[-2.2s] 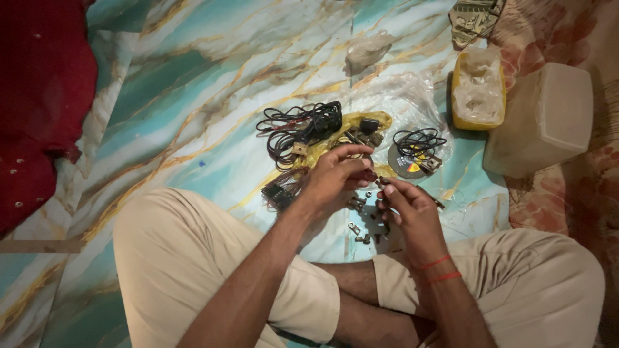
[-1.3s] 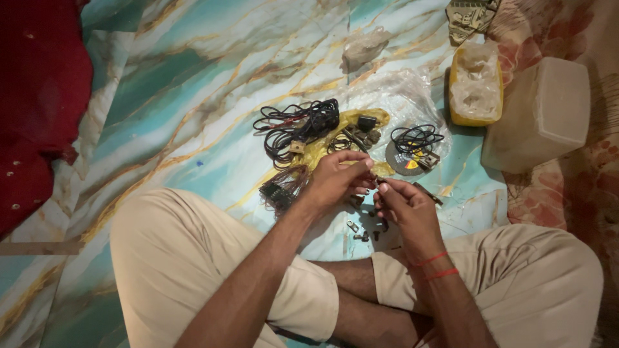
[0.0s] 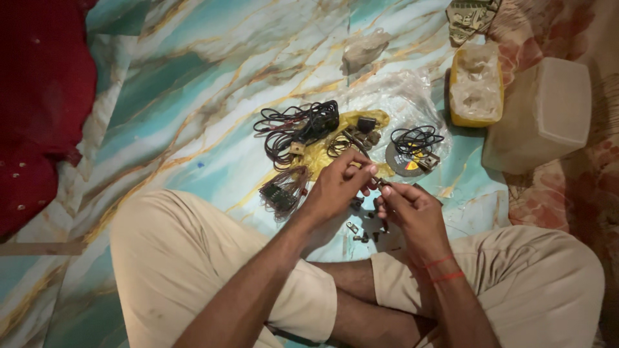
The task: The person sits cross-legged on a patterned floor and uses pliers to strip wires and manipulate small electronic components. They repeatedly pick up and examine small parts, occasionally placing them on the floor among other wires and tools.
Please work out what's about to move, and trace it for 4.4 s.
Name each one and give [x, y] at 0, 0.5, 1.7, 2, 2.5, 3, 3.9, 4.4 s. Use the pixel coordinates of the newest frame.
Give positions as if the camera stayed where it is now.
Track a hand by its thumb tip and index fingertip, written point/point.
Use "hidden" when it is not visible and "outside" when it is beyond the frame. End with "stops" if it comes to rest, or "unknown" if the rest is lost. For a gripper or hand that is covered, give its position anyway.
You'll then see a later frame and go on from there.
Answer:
small metal terminal clamp assembly: [377, 180] [379, 187] [380, 182] [384, 183] [378, 177] [381, 174] [385, 169] [379, 174]
left hand: [374, 169]/[372, 170] [376, 178]/[371, 175] [369, 181]/[380, 170] [379, 173]/[378, 170] [370, 179]/[372, 175] [376, 180]/[386, 165] [370, 176]/[385, 157] [368, 182]/[380, 160]
right hand: [388, 190]/[380, 191] [392, 196]/[385, 197] [396, 188]/[388, 187] [400, 186]/[391, 191] [390, 193]/[389, 181] [382, 194]/[386, 182] [400, 187]/[399, 177] [398, 186]/[391, 179]

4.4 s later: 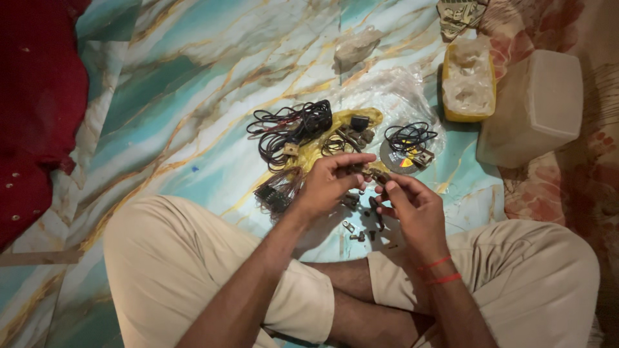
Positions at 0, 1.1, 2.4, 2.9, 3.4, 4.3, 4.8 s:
left hand: [362, 180]/[373, 158] [363, 183]/[369, 159] [364, 188]/[355, 171] [353, 174]/[342, 160] [360, 174]/[343, 162] [366, 177]/[343, 172] [369, 180]/[370, 165]
right hand: [392, 184]/[385, 177] [386, 186]/[380, 182] [382, 189]/[372, 178] [401, 189]/[402, 168] [406, 192]/[403, 177] [385, 187]/[382, 174] [389, 190]/[386, 173]

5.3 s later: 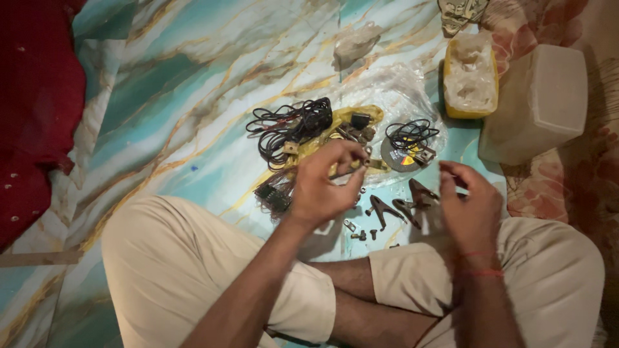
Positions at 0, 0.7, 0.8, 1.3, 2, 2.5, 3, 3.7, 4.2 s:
small metal terminal clamp assembly: [368, 163] [344, 141] [344, 140] [340, 137] [343, 138] [375, 168] [375, 175] [370, 177] [363, 180]
long metal bolt: [348, 202] [348, 202] [348, 202] [348, 202] [348, 202] hidden hidden [383, 181] [380, 182]
left hand: [363, 169]/[348, 168] [334, 148]/[308, 145] [334, 147]/[309, 146] [328, 144]/[310, 142] [332, 144]/[313, 141] [359, 168]/[339, 157] [376, 188]/[357, 181] [368, 191]/[364, 179] [368, 192]/[368, 177]
right hand: [444, 172]/[443, 161] [381, 231]/[382, 223] [380, 228]/[377, 219] [381, 235]/[381, 225] [371, 210]/[366, 198] [344, 198]/[340, 191] [351, 207]/[349, 197] [391, 186]/[391, 169] [390, 186]/[392, 173]

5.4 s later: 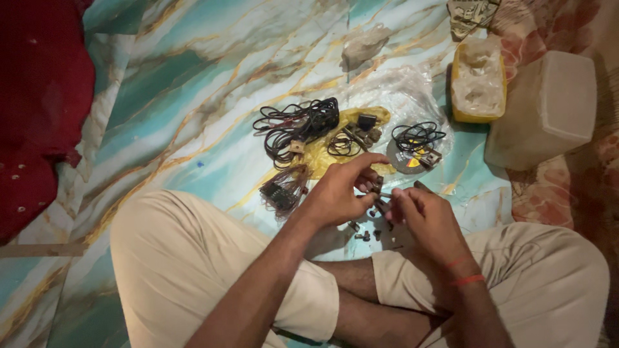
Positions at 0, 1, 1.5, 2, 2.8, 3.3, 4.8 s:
small metal terminal clamp assembly: [376, 185] [383, 186] [383, 182] [383, 182] [379, 182] [358, 157] [380, 173]
long metal bolt: [386, 195] [394, 199] [392, 192] [396, 192] [400, 193] hidden [371, 231]
left hand: [374, 195]/[387, 160] [379, 198]/[391, 169] [380, 191]/[385, 164] [380, 195]/[385, 164] [374, 196]/[386, 167] [354, 162]/[350, 133] [374, 185]/[378, 151]
right hand: [397, 193]/[393, 211] [403, 189]/[397, 221] [399, 202]/[401, 193] [402, 203]/[403, 186] [413, 187]/[406, 216] [385, 233]/[387, 236] [399, 185]/[404, 174]

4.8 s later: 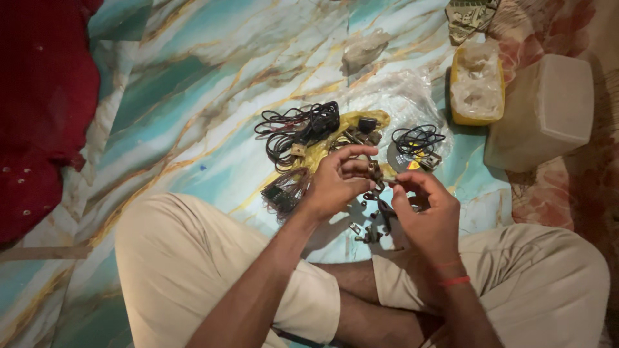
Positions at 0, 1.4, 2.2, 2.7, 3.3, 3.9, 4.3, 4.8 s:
small metal terminal clamp assembly: [377, 175] [381, 179] [379, 180] [370, 171] [365, 170] [378, 177] [377, 179] [380, 182]
small dark screw: [378, 236] [378, 236] [378, 236] [378, 236] [380, 213] [382, 189] [379, 193] [382, 196]
left hand: [372, 187]/[375, 154] [374, 191]/[379, 157] [370, 192]/[378, 160] [366, 182]/[368, 155] [360, 175]/[362, 143] [371, 189]/[377, 160] [372, 191]/[376, 163] [373, 194]/[381, 167]
right hand: [396, 187]/[400, 177] [392, 190]/[393, 174] [387, 195]/[384, 182] [397, 193]/[394, 188] [382, 237]/[382, 234] [387, 194]/[391, 188] [383, 201]/[386, 192] [389, 198]/[388, 197]

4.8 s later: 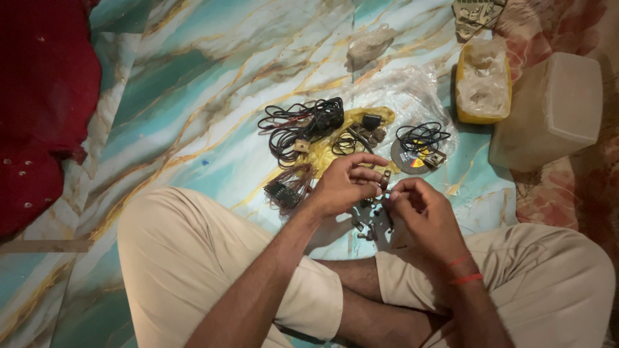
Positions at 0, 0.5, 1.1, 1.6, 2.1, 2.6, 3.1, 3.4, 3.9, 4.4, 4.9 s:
right hand: [393, 197]/[392, 196] [399, 193]/[390, 192] [395, 190]/[394, 202] [394, 201]/[394, 188] [399, 188]/[395, 205] [392, 194]/[391, 196] [400, 197]/[395, 182] [393, 194]/[393, 195] [392, 200]/[393, 190] [397, 191]/[403, 195] [398, 200]/[397, 185]

